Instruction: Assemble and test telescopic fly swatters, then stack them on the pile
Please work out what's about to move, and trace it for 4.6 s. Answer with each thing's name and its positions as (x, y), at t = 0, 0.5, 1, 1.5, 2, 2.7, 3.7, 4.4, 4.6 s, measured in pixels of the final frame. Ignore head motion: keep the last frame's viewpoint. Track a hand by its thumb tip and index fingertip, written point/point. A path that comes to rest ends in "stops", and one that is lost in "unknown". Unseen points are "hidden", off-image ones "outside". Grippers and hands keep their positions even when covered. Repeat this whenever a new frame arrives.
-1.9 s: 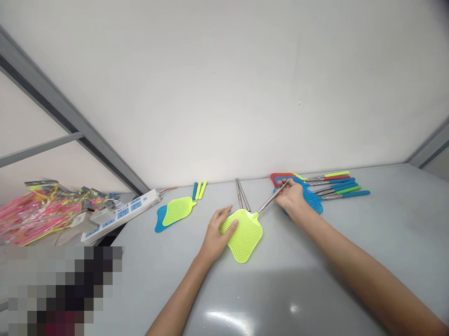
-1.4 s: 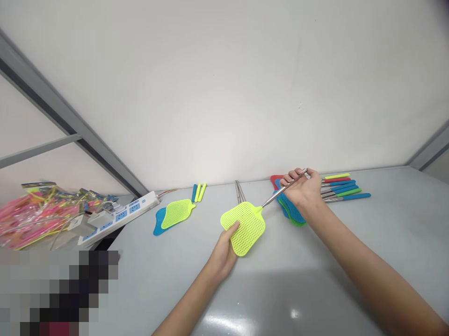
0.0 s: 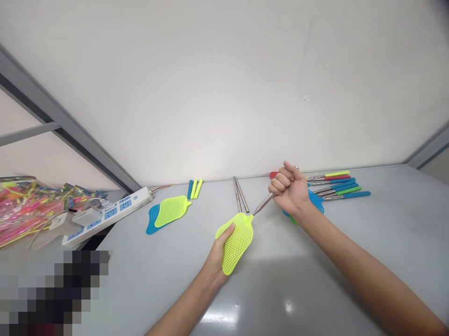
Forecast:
neon yellow fly swatter head: (237, 241) (236, 241) (234, 240) (250, 222) (262, 236) (245, 238) (238, 242) (236, 245) (236, 245)
telescopic metal rod: (274, 193) (273, 193) (273, 192) (291, 178) (297, 178) (281, 186) (271, 193) stops
left hand: (236, 226)/(241, 224) (235, 226)/(240, 224) (235, 226)/(239, 224) (234, 225)/(242, 224) (245, 236)/(250, 253) (233, 227)/(245, 222) (233, 228)/(242, 225) stops
right hand: (285, 164)/(293, 182) (285, 165)/(291, 183) (284, 162)/(292, 180) (310, 145)/(317, 162) (312, 143)/(319, 159) (298, 152)/(302, 167) (285, 161)/(289, 176) (277, 167)/(284, 182) (278, 167)/(284, 182)

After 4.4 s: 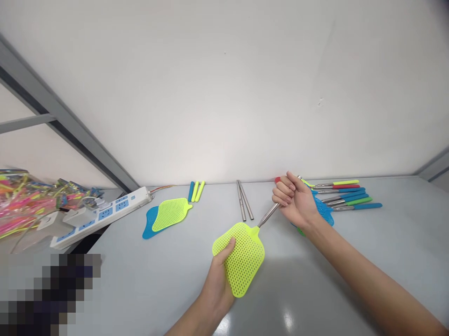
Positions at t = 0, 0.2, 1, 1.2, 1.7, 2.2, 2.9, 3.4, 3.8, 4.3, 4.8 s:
neon yellow fly swatter head: (241, 257) (241, 257) (242, 258) (240, 257) (234, 247) (200, 217) (166, 212) (180, 216) (173, 221) (169, 221) (169, 224)
telescopic metal rod: (279, 203) (278, 203) (281, 204) (282, 204) (280, 200) (265, 195) (227, 231) (241, 242) (241, 242) (239, 242) (234, 237)
left hand: (236, 240)/(245, 237) (236, 239)/(244, 237) (240, 239)/(246, 240) (240, 238)/(247, 240) (233, 232)/(240, 229) (188, 221)/(198, 208) (188, 216)/(201, 205) (206, 221)/(221, 219) (214, 227)/(230, 230) (211, 226)/(228, 228) (210, 226)/(227, 227)
right hand: (289, 174)/(296, 190) (290, 174)/(296, 190) (291, 175)/(299, 192) (294, 175)/(301, 193) (292, 173)/(298, 189) (291, 173)/(277, 190) (243, 228)/(229, 239) (249, 237)/(242, 271) (251, 237)/(243, 274) (249, 235)/(240, 275) (249, 233)/(241, 260)

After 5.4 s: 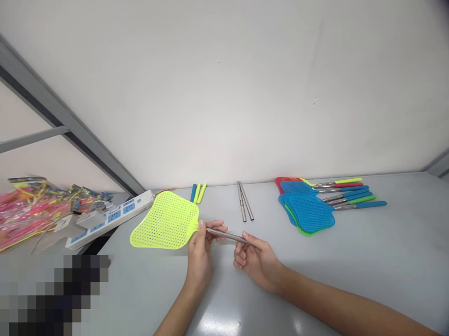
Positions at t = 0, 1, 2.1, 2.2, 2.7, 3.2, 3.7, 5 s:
neon yellow fly swatter head: (168, 222) (146, 251) (129, 295) (129, 297) (126, 303) (119, 299) (117, 300) (131, 281)
telescopic metal rod: (232, 237) (230, 244) (208, 236) (208, 237) (208, 242) (205, 242) (207, 243) (212, 239)
neon yellow handle grip: (202, 192) (202, 192) (202, 192) (202, 192) (202, 192) (202, 191) (207, 192) (278, 221)
left hand: (203, 223)/(220, 223) (235, 237)/(243, 228) (207, 221)/(225, 215) (208, 222)/(225, 217) (208, 227)/(224, 218) (209, 227)/(223, 218) (209, 228)/(224, 219) (212, 225)/(231, 221)
right hand: (245, 231)/(240, 250) (241, 234)/(235, 260) (245, 232)/(247, 243) (243, 231)/(244, 241) (207, 200)/(203, 203) (204, 192)/(201, 194) (207, 202)/(204, 192) (294, 219)/(287, 221)

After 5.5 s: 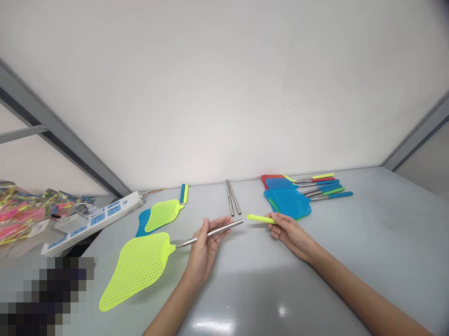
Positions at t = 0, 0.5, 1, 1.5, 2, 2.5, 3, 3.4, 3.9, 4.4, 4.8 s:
neon yellow fly swatter head: (139, 267) (139, 263) (150, 272) (154, 263) (178, 219) (182, 213) (189, 218) (197, 218) (197, 220) (197, 222) (194, 226)
telescopic metal rod: (210, 233) (214, 236) (218, 249) (220, 248) (217, 252) (220, 248) (224, 249) (228, 248) (229, 247) (232, 246) (240, 241)
neon yellow handle grip: (261, 219) (260, 224) (251, 237) (257, 240) (251, 279) (244, 263) (247, 268) (250, 267) (252, 265) (257, 262) (270, 247)
left hand: (210, 219)/(226, 220) (216, 221)/(233, 222) (232, 234)/(241, 231) (234, 236)/(246, 233) (210, 220)/(220, 221) (195, 220)/(204, 220) (204, 224)/(215, 231) (212, 223)/(221, 233) (209, 226)/(223, 233) (213, 227)/(225, 231) (217, 228)/(230, 233)
right hand: (275, 214)/(268, 218) (273, 217)/(266, 221) (267, 227)/(256, 232) (263, 241)/(252, 242) (257, 294)/(251, 286) (246, 267)/(243, 279) (250, 266)/(254, 284) (251, 264)/(256, 283) (254, 262)/(260, 277) (259, 259)/(256, 276) (268, 249)/(254, 252)

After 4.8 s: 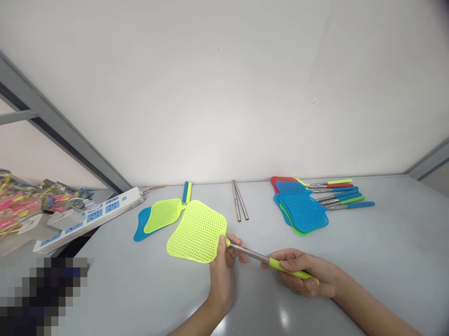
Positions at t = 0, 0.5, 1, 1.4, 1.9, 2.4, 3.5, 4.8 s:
neon yellow fly swatter head: (199, 233) (195, 241) (191, 248) (192, 247) (192, 245) (193, 243) (194, 241) (197, 259)
telescopic metal rod: (249, 253) (254, 268) (255, 263) (255, 262) (255, 262) (255, 260) (248, 241) (250, 248)
neon yellow handle grip: (290, 270) (299, 277) (298, 275) (299, 274) (299, 274) (298, 273) (281, 243) (281, 245)
right hand: (282, 265)/(265, 267) (286, 274)/(275, 281) (284, 270)/(272, 276) (284, 268)/(272, 275) (282, 266)/(272, 275) (282, 265)/(271, 274) (286, 237)/(276, 240) (286, 235)/(277, 240)

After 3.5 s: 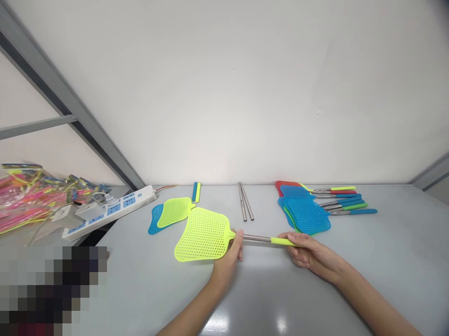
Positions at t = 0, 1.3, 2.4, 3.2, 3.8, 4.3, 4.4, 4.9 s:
neon yellow fly swatter head: (205, 235) (208, 251) (198, 275) (200, 283) (199, 262) (202, 265) (204, 267) (206, 277)
telescopic metal rod: (254, 238) (255, 245) (256, 262) (254, 269) (251, 259) (260, 269) (262, 272) (264, 275)
neon yellow handle grip: (284, 242) (284, 244) (282, 258) (283, 263) (276, 259) (280, 271) (280, 272) (280, 275)
left hand: (242, 231)/(239, 244) (263, 256)/(270, 248) (252, 266)/(259, 270) (256, 272)/(264, 274) (270, 261)/(251, 270) (276, 274)/(259, 279) (276, 276)/(260, 280) (263, 283)/(266, 287)
right hand: (290, 237)/(280, 239) (290, 234)/(281, 239) (281, 254)/(267, 255) (280, 257)/(266, 259) (279, 252)/(265, 256) (284, 268)/(281, 283) (282, 269)/(281, 285) (281, 273)/(301, 291)

